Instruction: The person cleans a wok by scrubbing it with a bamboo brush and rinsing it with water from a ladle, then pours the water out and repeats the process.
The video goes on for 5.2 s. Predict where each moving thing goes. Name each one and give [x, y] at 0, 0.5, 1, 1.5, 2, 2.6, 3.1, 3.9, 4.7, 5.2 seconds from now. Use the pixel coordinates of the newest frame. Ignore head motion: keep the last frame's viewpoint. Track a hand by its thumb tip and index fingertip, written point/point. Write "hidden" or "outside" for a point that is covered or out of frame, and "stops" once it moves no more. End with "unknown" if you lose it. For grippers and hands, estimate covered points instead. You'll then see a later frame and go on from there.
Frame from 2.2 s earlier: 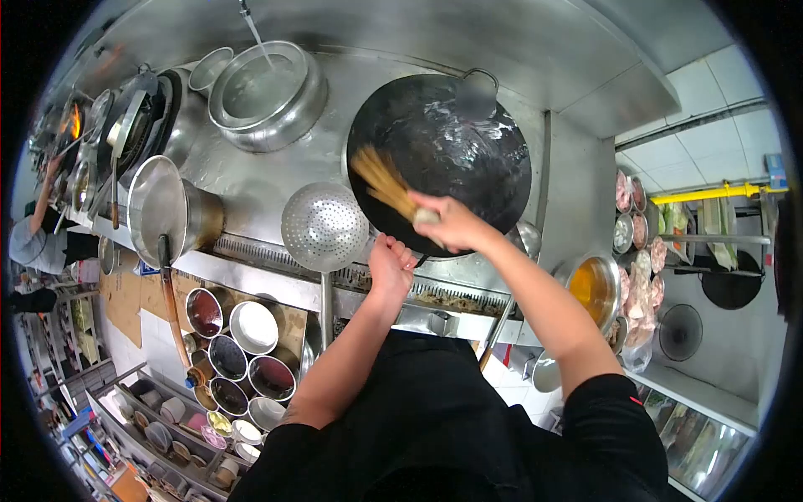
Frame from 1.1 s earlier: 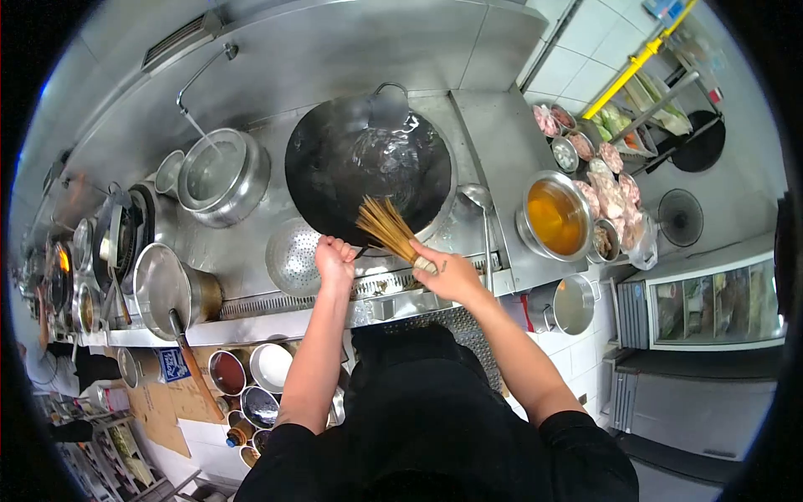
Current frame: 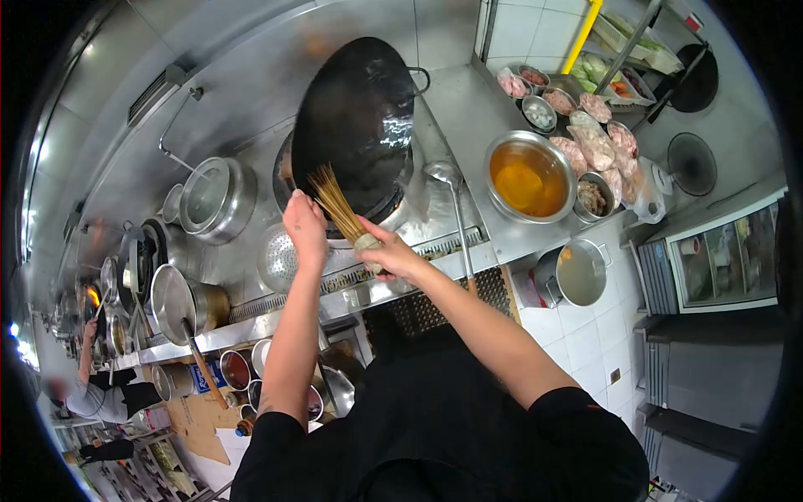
black wok: [355, 133] [411, 155] [397, 149] [350, 150] [338, 167] stops
bamboo wok brush: [343, 213] [377, 256] [363, 246] [348, 206] [343, 208] [355, 106] [334, 176] [417, 244] [426, 233] [405, 209]
long steel ladle with wooden grip: [454, 205] [454, 205] [454, 205] [454, 205] [454, 205] [454, 205] [454, 205] [454, 205] [463, 179] [239, 189]
left hand: [298, 191]/[309, 208] [335, 237]/[338, 251] [316, 232]/[321, 246] [294, 219]/[301, 230] [311, 231]/[316, 232] [338, 236]/[332, 230] [348, 230]/[342, 231] [343, 243]/[340, 229] [438, 293]/[443, 279] [333, 316]/[331, 306]
right hand: [359, 258]/[358, 217] [370, 280]/[374, 238] [358, 275]/[361, 233] [373, 237]/[360, 204] [372, 210]/[363, 201] [356, 129]/[360, 114] [343, 167]/[341, 156] [426, 281]/[434, 252] [479, 295]/[483, 301] [284, 233]/[287, 223]

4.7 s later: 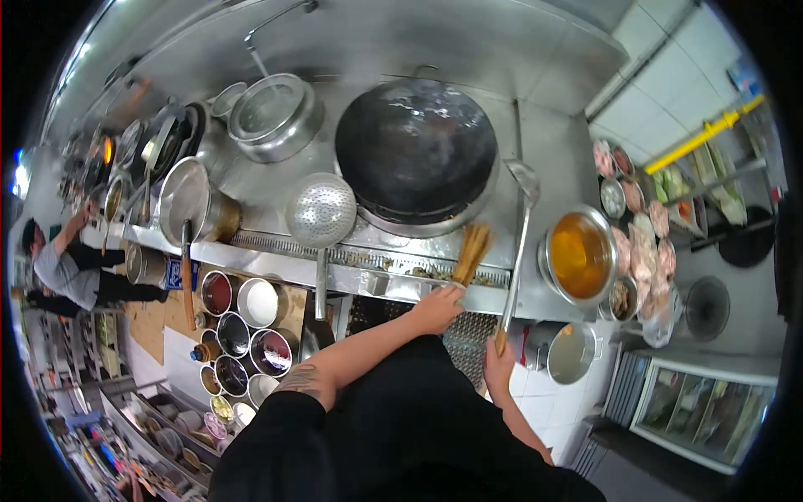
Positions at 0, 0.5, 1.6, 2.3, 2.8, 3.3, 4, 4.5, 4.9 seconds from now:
bamboo wok brush: [469, 257] [458, 228] stops
long steel ladle with wooden grip: [526, 226] [304, 121] [261, 113] [264, 116] [266, 92] [272, 95] [280, 86] [295, 70] [276, 80]
left hand: [454, 318]/[464, 309] [350, 297]/[354, 287] [267, 281]/[272, 278] [271, 290]/[274, 285] [268, 283]/[272, 278] [270, 285]/[273, 280] [268, 281]/[270, 276] stops
right hand: [490, 340]/[490, 346] [341, 193]/[347, 183] [267, 135]/[269, 139] [263, 124]/[269, 124] [275, 98]/[275, 104] [283, 136]/[285, 132] [283, 94]/[287, 99] [301, 83]/[296, 88] [280, 102]/[276, 106]

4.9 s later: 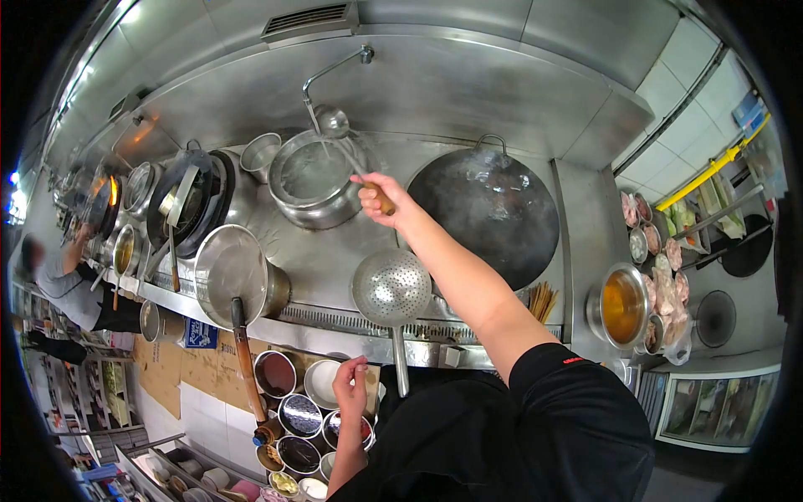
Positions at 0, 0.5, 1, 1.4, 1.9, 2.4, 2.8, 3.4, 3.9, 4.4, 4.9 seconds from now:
long steel ladle with wooden grip: [344, 144] [327, 180] [327, 164] [369, 143] [381, 128] [324, 172] [323, 171] [317, 170] [359, 149] [366, 167] [371, 178]
left hand: [360, 366]/[362, 360] [353, 374]/[355, 367] [352, 372]/[353, 365] [358, 368]/[360, 362] [361, 367]/[362, 359] [361, 370]/[363, 363] [354, 378]/[357, 373] [352, 377]/[354, 371] [360, 364]/[362, 358] [368, 366]/[369, 360] [408, 366]/[410, 371]
right hand: [363, 176]/[355, 179] [339, 222]/[340, 225] [346, 191]/[349, 196] [381, 166]/[382, 173] [400, 154]/[395, 159] [334, 229]/[333, 223] [345, 219]/[350, 213] [329, 196]/[338, 199] [382, 166]/[382, 171] [389, 218]/[385, 218] [401, 258]/[404, 233]

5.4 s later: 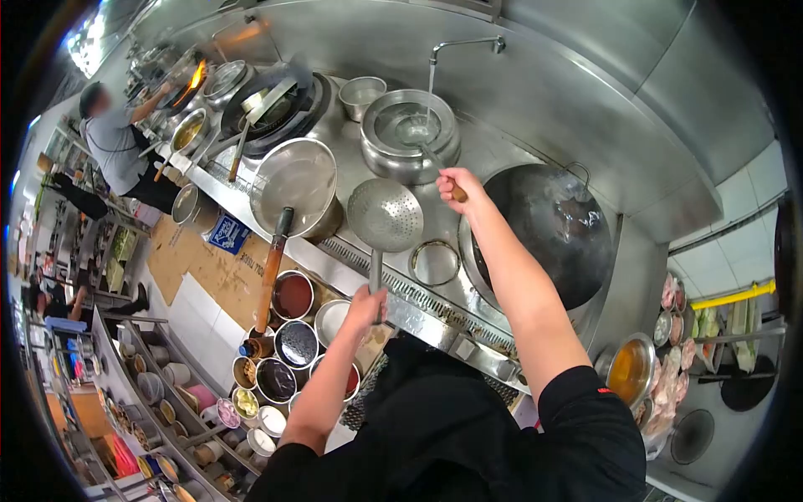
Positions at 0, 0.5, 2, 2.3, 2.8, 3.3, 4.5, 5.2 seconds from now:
black wok: [541, 237] [541, 237] [541, 237] [541, 237] [541, 237] [541, 237] [541, 237] [551, 290]
long steel ladle with wooden grip: [425, 149] [436, 179] [485, 231] [524, 230] [600, 344] [557, 388] stops
perforated steel skimmer: [384, 218] [388, 201] [389, 216] [435, 250] [438, 259] stops
left hand: [386, 289]/[381, 293] [375, 231]/[377, 239] [382, 307]/[371, 287] [415, 331]/[409, 336] [416, 329]/[406, 343] [423, 361]/[410, 343] [478, 338]/[480, 332] [422, 389]/[423, 386]
right hand: [439, 174]/[443, 180] [475, 221]/[479, 218] [487, 342]/[500, 313] [510, 340]/[510, 345] [550, 401]/[550, 407] [552, 408]/[566, 398] [537, 343]/[544, 335] [596, 368]/[593, 363]

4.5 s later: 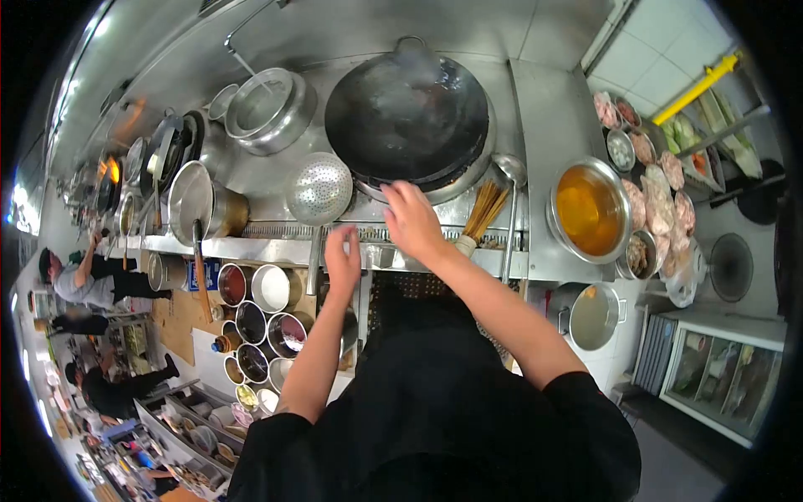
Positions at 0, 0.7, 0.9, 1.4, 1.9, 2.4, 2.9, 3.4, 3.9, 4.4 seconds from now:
black wok: [406, 118] [420, 156] [429, 148] [498, 183] [522, 165] [541, 159] [552, 155] [546, 146] [526, 176] [524, 180]
left hand: [353, 235]/[353, 229] [368, 315]/[370, 312] [378, 299]/[378, 300] [378, 280]/[377, 280] [380, 257]/[383, 260] [378, 258]/[384, 258] [386, 275]/[391, 275] [387, 274]/[390, 273] [382, 269]/[388, 264] [390, 264]/[391, 255]
right hand: [386, 207]/[389, 196] [448, 196]/[434, 191] [445, 108]/[436, 109] [602, 193]/[598, 192] [623, 204]/[613, 201] [642, 205]/[629, 197] [650, 194]/[639, 180] [639, 172]/[627, 156] [630, 204]/[619, 202] [630, 213]/[619, 215]

